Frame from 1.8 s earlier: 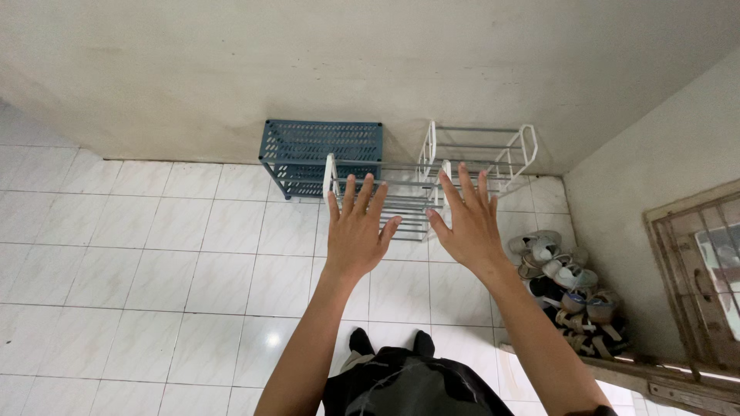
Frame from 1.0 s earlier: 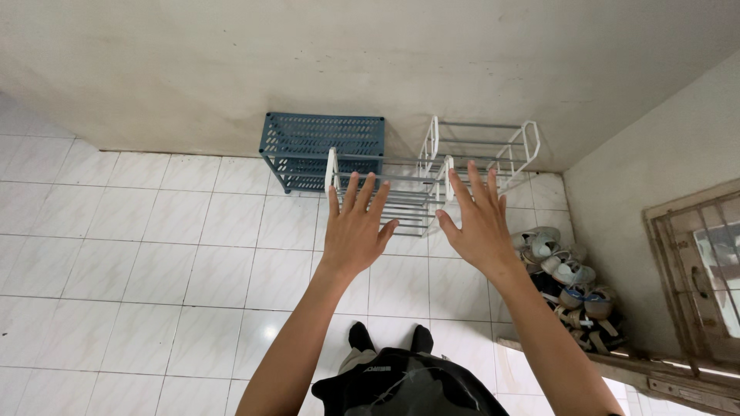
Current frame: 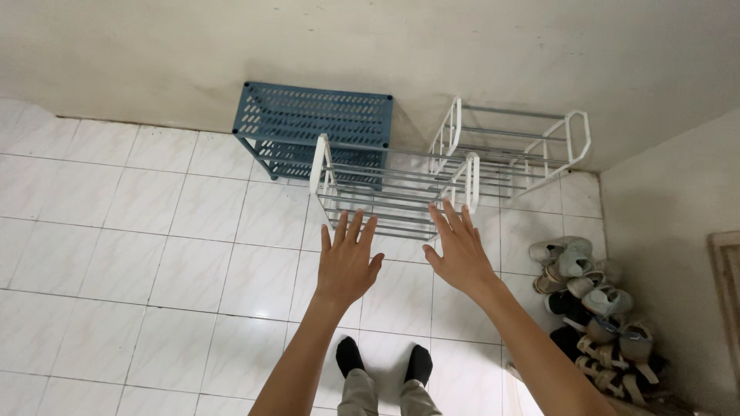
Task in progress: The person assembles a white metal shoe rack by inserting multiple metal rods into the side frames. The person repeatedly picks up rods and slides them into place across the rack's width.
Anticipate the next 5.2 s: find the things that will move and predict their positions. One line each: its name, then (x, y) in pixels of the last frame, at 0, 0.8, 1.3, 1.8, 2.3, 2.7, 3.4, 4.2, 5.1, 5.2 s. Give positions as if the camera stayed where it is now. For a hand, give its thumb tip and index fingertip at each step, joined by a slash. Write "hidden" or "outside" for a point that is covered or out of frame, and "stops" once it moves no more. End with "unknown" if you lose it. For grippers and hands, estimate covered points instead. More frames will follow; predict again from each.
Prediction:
white shoe rack with gray rods: (393, 191) (393, 191) (404, 199) (403, 198) (399, 213) (397, 228) (385, 250) (389, 237) (377, 235) (376, 234)
gray metal rod: hidden (405, 162) (405, 162) (405, 162) (405, 162) (405, 162) (405, 162) (378, 302) (370, 299) (370, 299)
gray metal rod: hidden hidden hidden hidden hidden hidden (378, 283) (384, 258) (374, 254) (375, 254)
left hand: (380, 257)/(371, 216) (382, 237)/(380, 198) (375, 236)/(377, 203) (376, 246)/(373, 218) (374, 273)/(369, 240) (376, 282)/(362, 249) (366, 267)/(355, 274) (366, 299)/(356, 300) (398, 259)/(389, 256) (397, 257)/(389, 255)
right hand: (426, 249)/(432, 206) (405, 232)/(409, 194) (406, 237)/(407, 207) (405, 246)/(403, 221) (391, 259)/(404, 236) (408, 241)/(408, 234) (400, 249)/(404, 235) (413, 264)/(411, 261) (438, 260)/(445, 249) (440, 261)/(446, 251)

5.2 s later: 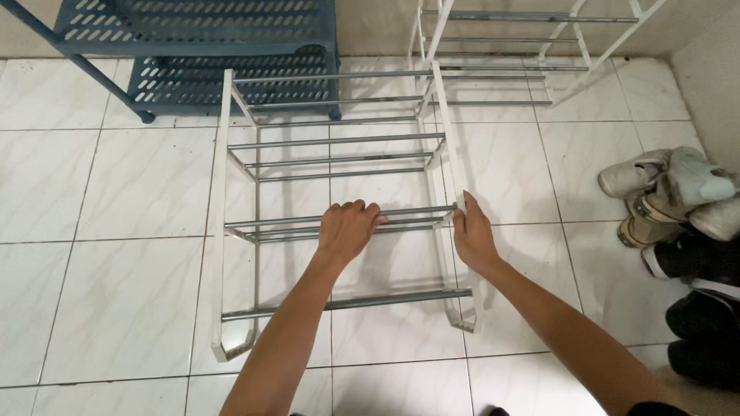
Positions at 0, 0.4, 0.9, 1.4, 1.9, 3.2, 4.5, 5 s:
white shoe rack with gray rods: (341, 199) (342, 203) (340, 207) (338, 204) (338, 210) (336, 212) (333, 216) (338, 209)
left hand: (384, 218)/(368, 218) (380, 214)/(369, 216) (443, 276)/(432, 267) (432, 291)/(418, 285) (435, 291)/(417, 290) (433, 296)/(414, 292) (425, 300)/(407, 294) (428, 291)/(412, 292)
right hand: (459, 212)/(465, 194) (456, 207)/(461, 190) (444, 208)/(453, 187) (460, 258)/(444, 257) (465, 263)/(454, 276) (467, 265)/(455, 278) (460, 268)/(454, 279) (460, 298)/(469, 259)

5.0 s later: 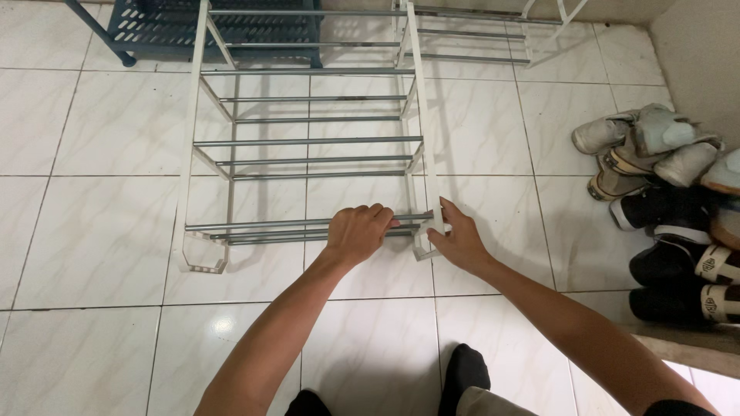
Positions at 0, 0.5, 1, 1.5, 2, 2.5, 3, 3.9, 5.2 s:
white shoe rack with gray rods: (309, 136) (309, 140) (310, 138) (308, 141) (308, 140) (309, 139) (296, 145) (289, 142) (298, 135)
gray metal rod: (309, 222) (309, 225) (310, 225) (307, 227) (312, 224) (303, 225) (305, 229) (324, 214) (315, 213)
left hand: (397, 220)/(382, 223) (398, 215)/(380, 228) (395, 223)/(379, 222) (395, 220)/(378, 226) (402, 222)/(380, 223) (391, 213)/(376, 213) (300, 184)/(293, 185) (206, 214)/(185, 173) (194, 188)/(187, 177)
right hand: (430, 231)/(439, 197) (432, 231)/(439, 198) (433, 229)/(439, 190) (432, 228)/(436, 190) (432, 228)/(426, 202) (403, 230)/(403, 189) (315, 194)/(302, 166) (217, 221)/(221, 209) (206, 228)/(212, 219)

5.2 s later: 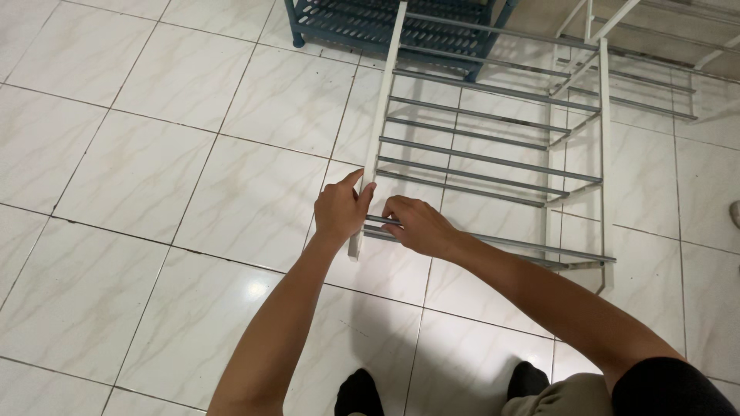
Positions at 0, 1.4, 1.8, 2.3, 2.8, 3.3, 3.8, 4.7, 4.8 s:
gray metal rod: (490, 239) (502, 235) (559, 202) (498, 116) (392, 94) (336, 138) (333, 150) (320, 156) (320, 156)
left hand: (374, 186)/(363, 173) (376, 190)/(372, 177) (401, 218)/(411, 185) (388, 190)/(379, 187) (341, 179)/(339, 177) (320, 196)/(319, 183) (319, 208)/(318, 190) (377, 162)/(369, 133) (370, 163)/(368, 137)
right hand: (383, 228)/(388, 220) (419, 225)/(408, 225) (424, 212)/(424, 214) (429, 168)/(421, 158) (390, 167)/(389, 149) (370, 177)/(384, 143) (372, 176)/(387, 142) (398, 153)/(389, 140) (388, 160)/(384, 143)

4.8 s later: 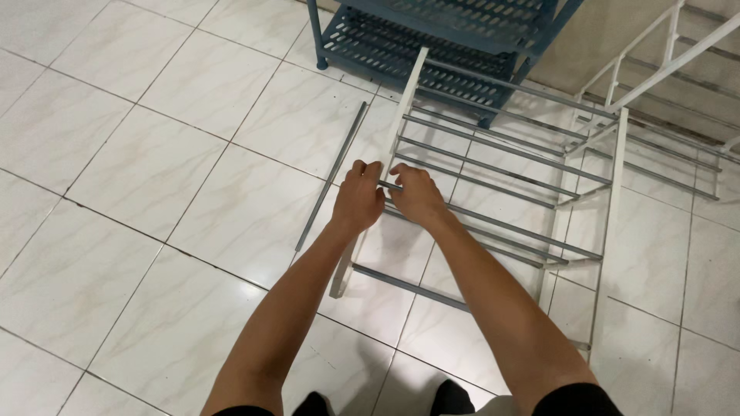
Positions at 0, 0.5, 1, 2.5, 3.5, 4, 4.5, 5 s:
white shoe rack with gray rods: (491, 196) (491, 193) (492, 193) (492, 195) (484, 200) (478, 209) stops
left hand: (376, 192)/(379, 167) (376, 192)/(377, 167) (380, 192)/(380, 167) (379, 192)/(379, 166) (389, 201)/(387, 166) (476, 231)/(491, 208) (533, 256)/(539, 240) (524, 244)/(528, 241)
right hand: (395, 192)/(394, 175) (389, 192)/(394, 189) (398, 188)/(399, 189) (403, 193)/(385, 178) (419, 199)/(428, 194) (515, 212)/(517, 213) (593, 283)/(619, 243) (595, 281)/(607, 239)

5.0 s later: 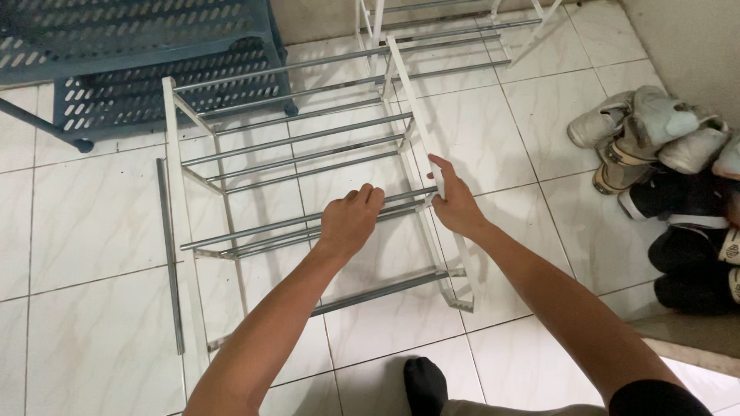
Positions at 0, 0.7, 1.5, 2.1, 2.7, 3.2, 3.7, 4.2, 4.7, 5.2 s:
white shoe rack with gray rods: (312, 196) (311, 200) (317, 202) (327, 206) (327, 206) (341, 190) (338, 182) (339, 190) (336, 199) (351, 216)
gray metal rod: (309, 218) (303, 223) (305, 227) (267, 247) (151, 249) (127, 244) (152, 246) (138, 246) (107, 280) (107, 280)
left hand: (370, 207)/(370, 204) (380, 205)/(364, 210) (357, 213)/(354, 214) (335, 215)/(326, 217) (169, 261)/(163, 258) (147, 264)/(145, 262) (168, 261)/(165, 259) (163, 256)/(153, 247) (213, 219)/(204, 209) (206, 219)/(198, 213)
right hand: (444, 202)/(433, 160) (440, 198)/(431, 155) (438, 197)/(435, 157) (359, 211)/(351, 208) (209, 204)/(187, 167) (189, 235)/(181, 204) (201, 234)/(182, 212) (188, 229)/(183, 203) (281, 235)/(269, 229) (299, 261)/(285, 262)

